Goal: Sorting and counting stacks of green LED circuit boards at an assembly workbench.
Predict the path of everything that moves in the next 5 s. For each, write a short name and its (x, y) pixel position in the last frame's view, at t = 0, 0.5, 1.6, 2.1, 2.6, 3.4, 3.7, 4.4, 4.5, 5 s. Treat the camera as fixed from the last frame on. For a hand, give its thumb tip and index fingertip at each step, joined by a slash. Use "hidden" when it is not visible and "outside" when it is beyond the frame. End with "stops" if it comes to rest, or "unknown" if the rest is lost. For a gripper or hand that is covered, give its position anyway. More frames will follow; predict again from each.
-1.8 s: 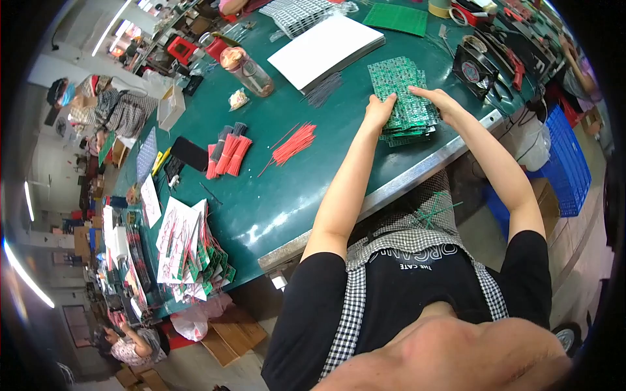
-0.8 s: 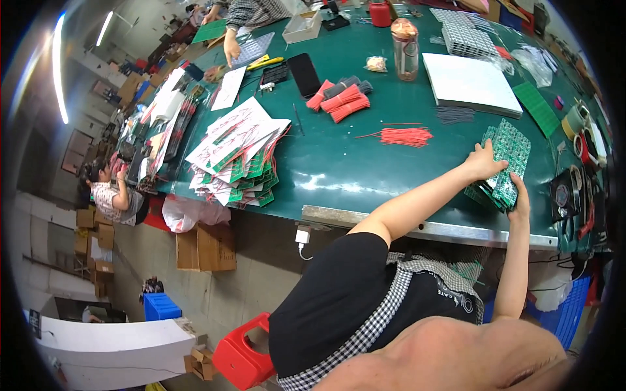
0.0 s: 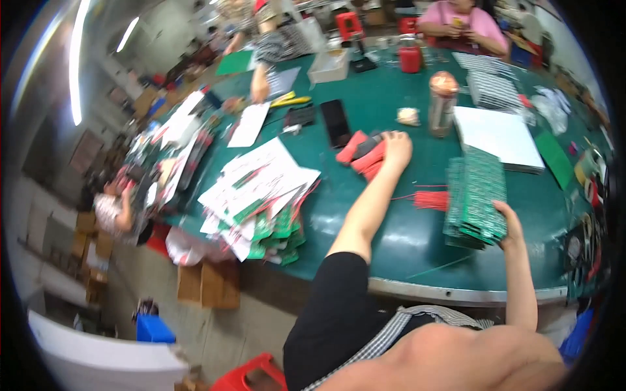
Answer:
stack of green circuit boards: (476, 197) (427, 165) (406, 146) stops
bunch of red and grey wire bundles: (365, 154) (341, 154) (354, 153) stops
stack of white and grey panels: (499, 138) (499, 138) (499, 138) (501, 147) (499, 140) (504, 123) (500, 135) (521, 160) (524, 160) (527, 237)
left hand: (407, 137)/(405, 131) (379, 145)/(378, 141) (439, 137)/(431, 127) (476, 136)/(473, 139) (476, 147)/(459, 138) (466, 126)/(453, 135) (464, 126)/(449, 129) (495, 139)/(484, 140) (495, 146)/(481, 138) (486, 246)/(481, 212)
right hand: (496, 196)/(488, 191) (442, 163)/(434, 162) (515, 149)/(512, 149) (534, 149)/(540, 162) (530, 141)/(528, 151) (534, 114)/(540, 114) (533, 128)/(540, 135) (555, 180)/(555, 193) (559, 193)/(556, 199) (547, 273)/(554, 259)

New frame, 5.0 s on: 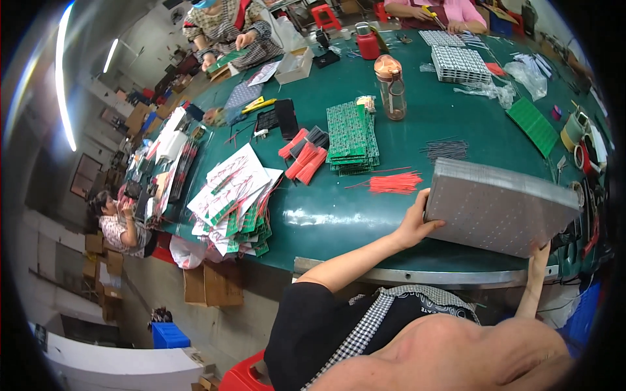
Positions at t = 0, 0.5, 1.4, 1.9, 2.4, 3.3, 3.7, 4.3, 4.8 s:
stack of white and grey panels: (499, 207) (493, 217) (484, 228) (483, 228) (480, 232) (480, 242) (480, 251) stops
single green circuit board: hidden hidden hidden hidden (336, 125) (322, 112) (287, 76) (266, 76) (279, 79)
left hand: (444, 222)/(434, 188) (452, 218)/(439, 177) (434, 208)/(426, 191) (426, 193)/(430, 188) (341, 138)/(320, 132) (312, 121)/(313, 114) (279, 97)/(279, 87) (247, 87)/(241, 80) (260, 88)/(255, 81)
right hand: (534, 242)/(542, 227) (520, 245)/(531, 226) (516, 255)/(527, 233) (502, 248)/(510, 199) (507, 246)/(517, 216) (503, 257)/(515, 227) (504, 266)/(515, 238) stops

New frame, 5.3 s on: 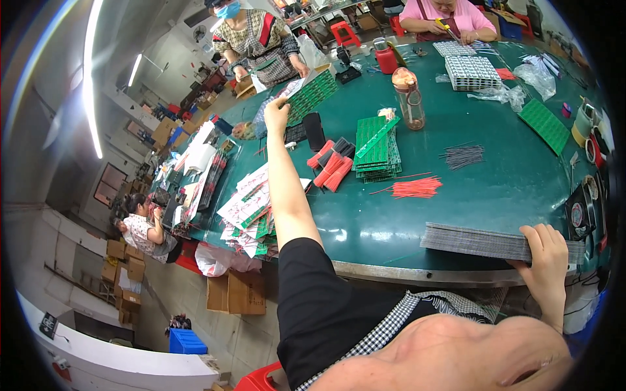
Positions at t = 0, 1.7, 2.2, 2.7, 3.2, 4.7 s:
stack of white and grey panels: (499, 244) (499, 240) (501, 241) (499, 238) (500, 239) (505, 221)
single green circuit board: (310, 97) (370, 140) stops
left hand: (289, 104)/(286, 97) (386, 156)/(385, 148) (395, 159)/(388, 149) (397, 158)/(391, 147) (421, 175)/(431, 161) (462, 223)/(447, 190)
right hand: (519, 260)/(527, 230) (519, 256)/(528, 225) (521, 257)/(530, 226) (521, 253)/(529, 221) (521, 255)/(529, 221) (575, 220)/(566, 199)

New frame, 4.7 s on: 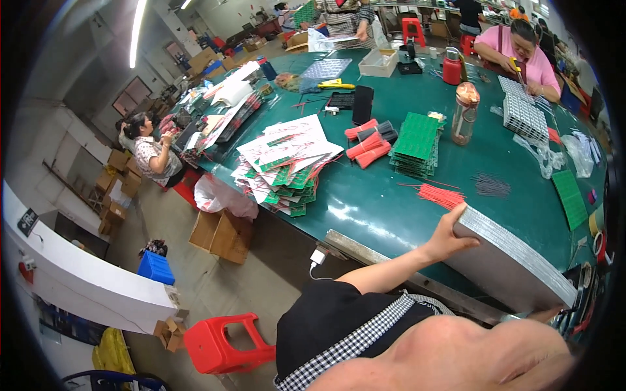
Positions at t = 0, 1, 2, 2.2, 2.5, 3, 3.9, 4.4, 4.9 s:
left hand: (475, 245)/(473, 210) (461, 243)/(455, 218) (462, 245)/(458, 218) (462, 246)/(464, 209) (465, 248)/(464, 194) (465, 219)/(466, 202) (498, 273)/(510, 252) (499, 277)/(508, 257) (499, 279)/(508, 259)
right hand: (564, 293)/(563, 270) (550, 314)/(552, 295) (560, 306)/(564, 288) (558, 312)/(562, 288) (563, 305)/(561, 282) (521, 274)/(533, 242) (535, 253)/(528, 249) (537, 244)/(530, 232) (528, 268)/(524, 246)

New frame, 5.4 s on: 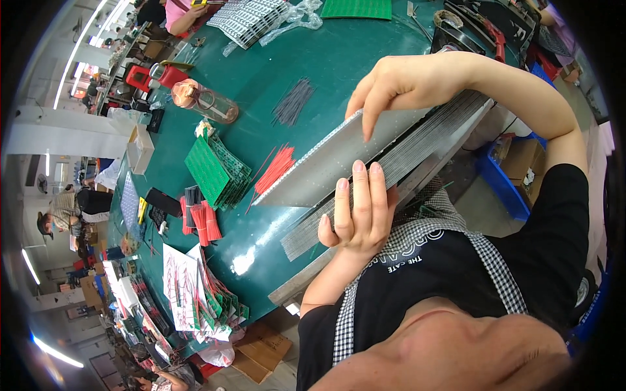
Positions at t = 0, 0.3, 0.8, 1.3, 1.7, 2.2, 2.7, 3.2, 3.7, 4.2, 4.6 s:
left hand: (387, 180)/(372, 167) (386, 182)/(372, 165) (388, 182)/(375, 167) (389, 182)/(376, 167) (389, 184)/(378, 170) (390, 185)/(380, 169) (386, 183)/(383, 171) stops
right hand: (384, 122)/(361, 130) (402, 147)/(366, 136) (401, 147)/(365, 137) (403, 148)/(373, 142) (393, 133)/(370, 140) (410, 154)/(376, 144) (395, 131)/(380, 147) (404, 148)/(377, 147) (409, 149)/(388, 152) (409, 153)/(384, 152) (403, 139)/(383, 153)

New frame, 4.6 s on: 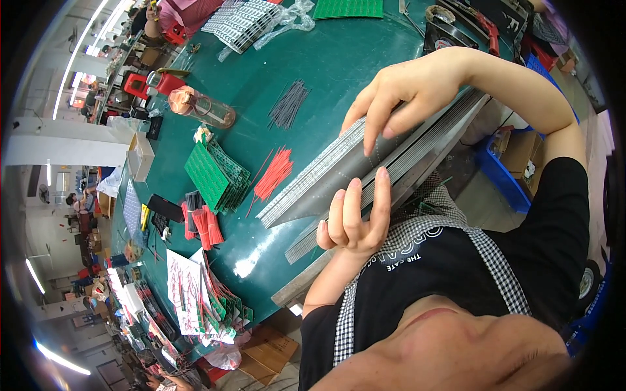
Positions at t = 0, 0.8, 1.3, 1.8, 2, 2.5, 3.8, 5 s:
left hand: (389, 179)/(378, 172) (386, 180)/(378, 172) (385, 179)/(380, 173) (384, 182)/(382, 175) (383, 182)/(381, 174) (383, 180)/(383, 174) (379, 183)/(385, 177) (383, 190)/(392, 180)
right hand: (394, 137)/(375, 151) (395, 138)/(381, 152) (407, 158)/(383, 151) (394, 139)/(378, 151) (405, 153)/(384, 155) (404, 154)/(381, 156) (405, 148)/(390, 163) (396, 139)/(381, 160)

